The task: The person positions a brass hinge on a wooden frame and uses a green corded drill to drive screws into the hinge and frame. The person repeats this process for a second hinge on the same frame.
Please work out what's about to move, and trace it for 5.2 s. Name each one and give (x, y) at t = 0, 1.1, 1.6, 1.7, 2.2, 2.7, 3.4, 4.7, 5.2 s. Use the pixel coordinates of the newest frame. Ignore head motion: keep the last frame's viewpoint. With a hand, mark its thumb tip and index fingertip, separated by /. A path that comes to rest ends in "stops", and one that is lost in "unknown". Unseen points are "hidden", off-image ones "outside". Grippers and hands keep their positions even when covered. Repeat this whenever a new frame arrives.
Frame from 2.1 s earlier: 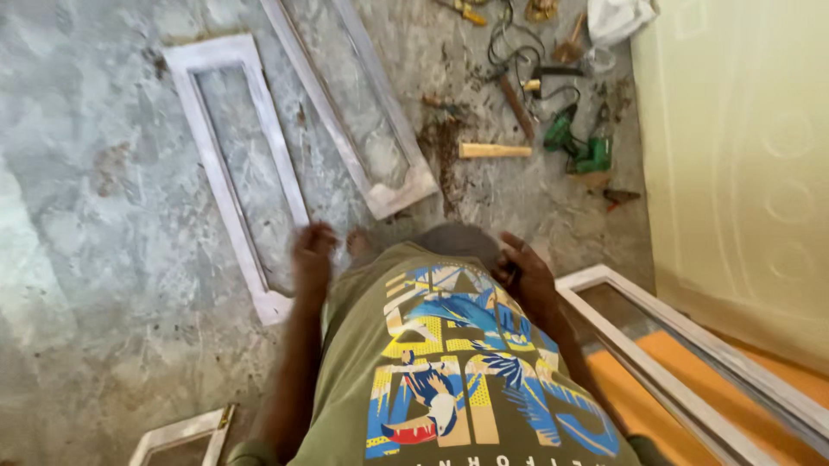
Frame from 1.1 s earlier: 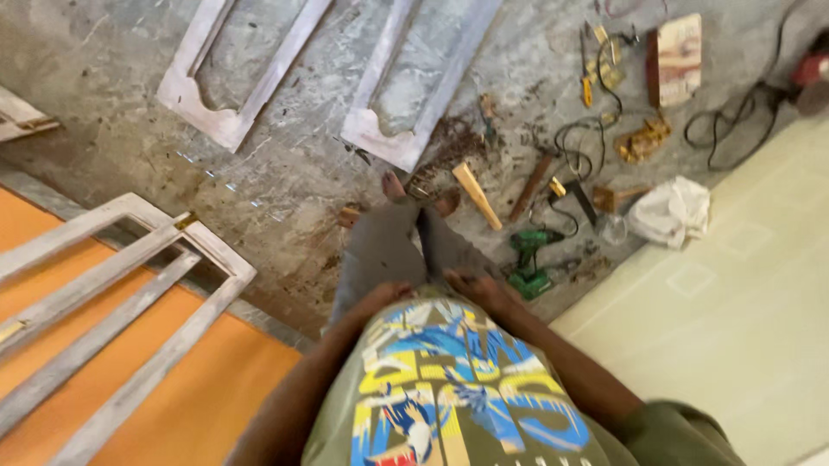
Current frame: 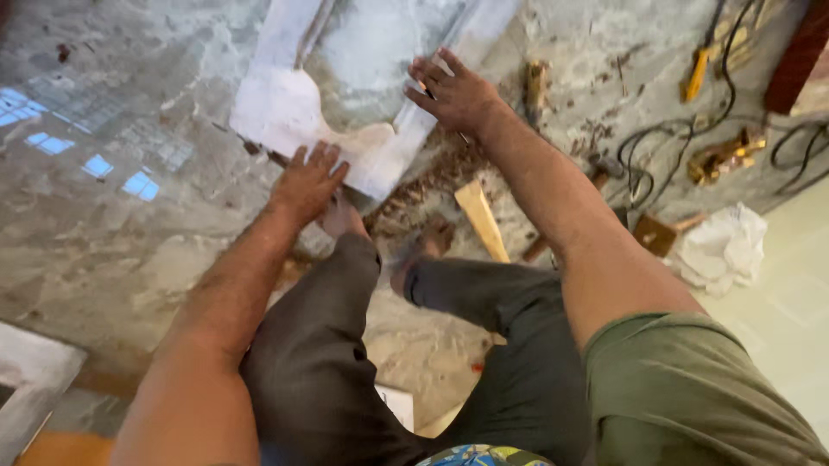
whitewashed wooden frame: (363, 84) hidden hidden hidden outside outside (262, 30) (124, 28) (239, 54)
light blue pencil: (434, 97) outside outside outside hidden outside hidden outside (371, 5)
brown wooden block: (293, 269) (293, 269) (293, 269) (293, 269) (293, 269) hidden hidden (256, 242) (145, 191)
left hand: (338, 182)/(356, 151) (230, 140)/(184, 91) unknown
right hand: (433, 124)/(389, 81) outside unknown

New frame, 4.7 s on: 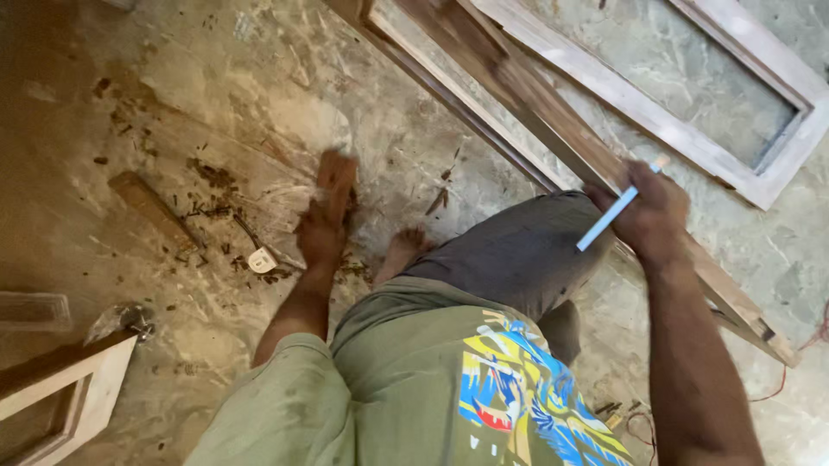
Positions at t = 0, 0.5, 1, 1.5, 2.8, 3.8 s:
whitewashed wooden frame: (570, 136) (543, 182) (577, 203) (567, 206) (636, 213) (636, 236)
light blue pencil: (615, 211) (586, 245) (574, 250) (534, 406) hidden hidden
brown wooden block: (335, 184) (393, 101) (385, 114) (385, 114) hidden hidden
green corded driver with black chuck: hidden hidden hidden hidden outside (386, 426)
left hand: (347, 209)/(313, 185) (399, 146)/(375, 122) (537, 212)/(557, 159) (482, 157)/(477, 120) (581, 151)/(609, 120) (583, 175)/(616, 141)
right hand: (585, 190)/(620, 176) (571, 223)/(591, 207) (570, 235)/(613, 225) (559, 385)/(563, 376) (422, 375)/(427, 380) (405, 382)/(405, 410)

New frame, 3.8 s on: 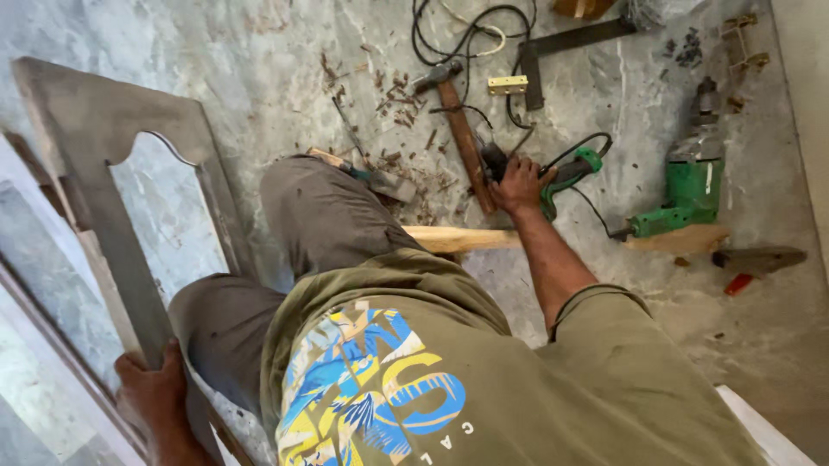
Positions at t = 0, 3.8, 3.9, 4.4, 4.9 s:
whitewashed wooden frame: (136, 285) (228, 235) stops
green corded driver with black chuck: (534, 181) hidden hidden (548, 192) (548, 192)
left hand: (176, 338)/(135, 358) (332, 0)/outside outside outside (111, 189)/(64, 177)
right hand: (486, 177)/(515, 142) outside outside (353, 129)/(353, 98) (421, 103)/(419, 100)

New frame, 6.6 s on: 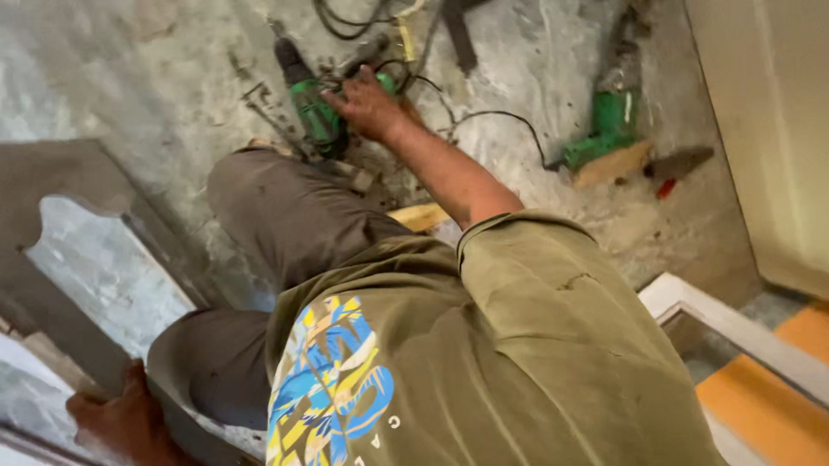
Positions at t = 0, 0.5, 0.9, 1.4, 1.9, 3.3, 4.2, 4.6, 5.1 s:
whitewashed wooden frame: (78, 330) (81, 333) (186, 322) (186, 315) (233, 382) (162, 325) outside stops
large green corded drill with silver nose: (614, 116) (614, 116) (603, 98) (523, 116) (235, 59) (186, 72) stops
brass hinge: (407, 39) (407, 39) (407, 39) (407, 39) (407, 39) (419, 75) (201, 280) (195, 289) (183, 276)
left hand: (143, 364)/(103, 396) (152, 365)/(120, 397) (163, 330)/(123, 351) (168, 320)/(133, 342) (172, 318)/(147, 331) (175, 363)/(153, 372) (199, 319)/(166, 321) (205, 326)/(177, 330) (185, 312)/(169, 317)
right hand: (347, 99)/(314, 80) (582, 147)/(611, 139) (559, 96)/(567, 100) (522, 137)/(512, 147) (270, 69)/(276, 77) (418, 69)/(419, 63) (222, 265)/(209, 258) (213, 286)/(182, 273) (185, 274)/(166, 279)

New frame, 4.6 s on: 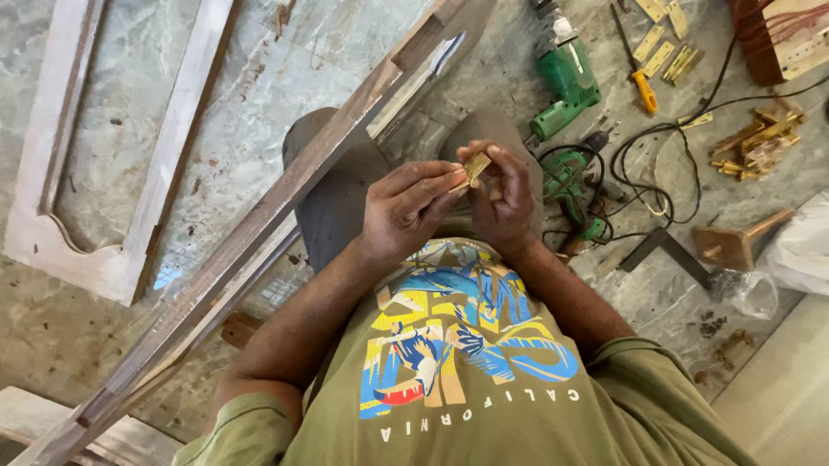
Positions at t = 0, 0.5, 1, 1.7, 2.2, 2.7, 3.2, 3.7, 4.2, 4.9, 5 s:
whitewashed wooden frame: (266, 220) (266, 220) (260, 227) (274, 222) (277, 218) (272, 227) (351, 112) (280, 97) (262, 77) (245, 219) (252, 223)
brass hinge: (474, 168) (441, 140) (461, 76) (420, 65) (419, 63) (432, 66) (494, 90) (506, 73) (518, 54) stops
left hand: (458, 193)/(458, 175) (425, 159)/(409, 144) (415, 58)/(408, 54) (381, 95)/(369, 79) (389, 107)/(372, 86) (399, 111)/(381, 90) (351, 124)/(324, 87) (276, 117)/(261, 81) (270, 90)/(252, 54) (373, 106)/(347, 74) (375, 107)/(350, 75)
right hand: (469, 178)/(487, 153) (452, 144)/(447, 132) (481, 80)/(475, 70) (445, 63)/(433, 57) (449, 67)/(435, 56) (453, 66)/(438, 58) (489, 86)/(495, 78) (580, 260)/(595, 242) (506, 294)/(516, 284) (522, 228)/(529, 218) (543, 235)/(549, 227)

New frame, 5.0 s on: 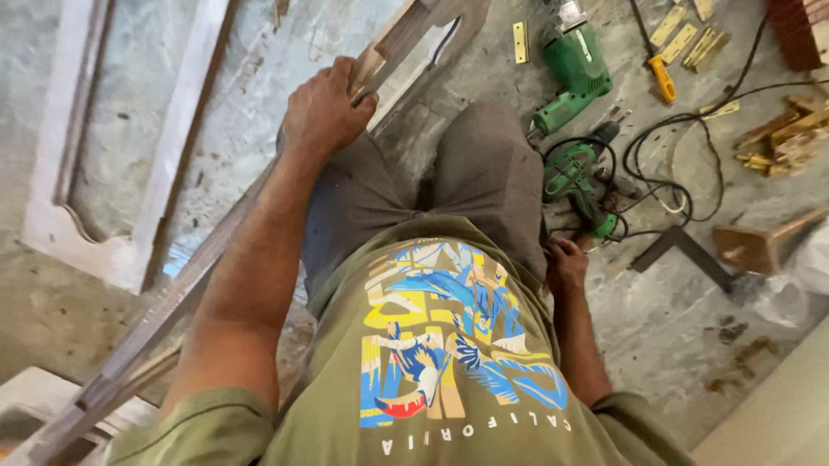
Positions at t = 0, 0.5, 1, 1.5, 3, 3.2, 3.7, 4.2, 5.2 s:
whitewashed wooden frame: (253, 207) (251, 216) (254, 213) (247, 199) (262, 218) (257, 215) (249, 225) (247, 227) (260, 217)
wide chisel with blue neck and wooden handle: hidden hidden hidden (579, 238) (473, 83) (463, 100) (473, 103) (460, 117) (535, 97)
left hand: (373, 94)/(349, 62) (381, 91)/(357, 63) (379, 93)/(354, 64) (522, 174)/(523, 134) (369, 136)/(339, 117) (363, 128)/(335, 110) (365, 126)/(336, 106) (357, 116)/(325, 95) (368, 123)/(336, 106)
right hand: (546, 228)/(553, 219) (492, 195)/(497, 184) (521, 245)/(522, 248) (641, 243)/(620, 226) (543, 147)/(540, 93) (513, 160)/(513, 107) (524, 163)/(520, 111) (495, 175)/(503, 128) (526, 175)/(532, 131)

